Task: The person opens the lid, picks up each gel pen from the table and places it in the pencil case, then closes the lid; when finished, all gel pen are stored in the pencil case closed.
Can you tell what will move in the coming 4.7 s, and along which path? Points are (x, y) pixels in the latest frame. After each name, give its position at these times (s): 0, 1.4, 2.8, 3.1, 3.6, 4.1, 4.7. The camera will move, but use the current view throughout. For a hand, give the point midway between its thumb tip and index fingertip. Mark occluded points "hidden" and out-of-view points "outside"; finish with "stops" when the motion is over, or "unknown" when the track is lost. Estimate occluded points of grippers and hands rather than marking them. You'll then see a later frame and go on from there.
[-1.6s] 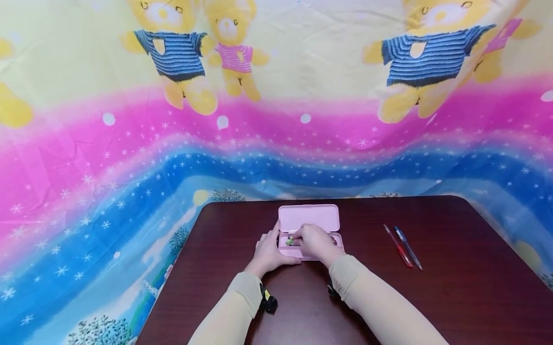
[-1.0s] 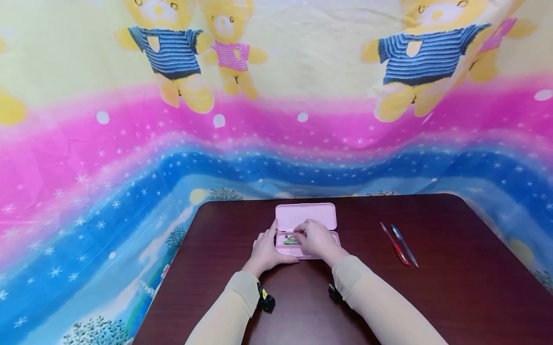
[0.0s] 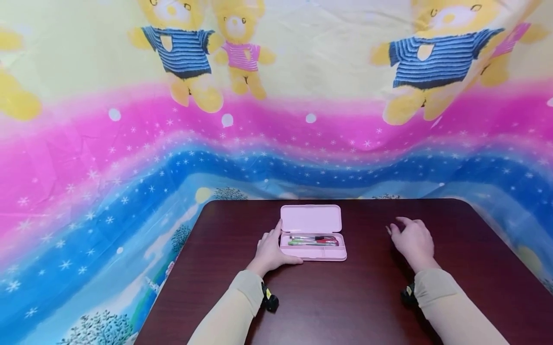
blue gel pen: hidden (404, 240) (319, 234) (309, 237) (308, 239) (309, 238) (313, 239)
right hand: (398, 223) (404, 233) (315, 236) (306, 238) (303, 241) (304, 240) (334, 227)

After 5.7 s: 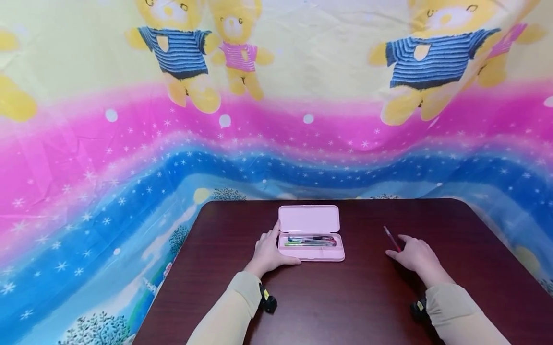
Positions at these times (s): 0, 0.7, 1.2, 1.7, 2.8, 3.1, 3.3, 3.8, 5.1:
red gel pen: (397, 245) (394, 246) (367, 232) (333, 229) (309, 234) stops
right hand: (398, 243) (399, 248) (372, 235) (341, 234) (315, 237) (315, 238) (315, 230) (330, 203) (331, 216)

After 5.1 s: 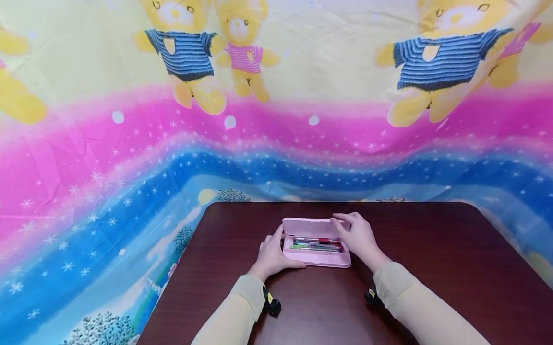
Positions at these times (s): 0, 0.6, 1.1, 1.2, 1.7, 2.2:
right hand: (336, 219) (331, 244) (330, 255) stops

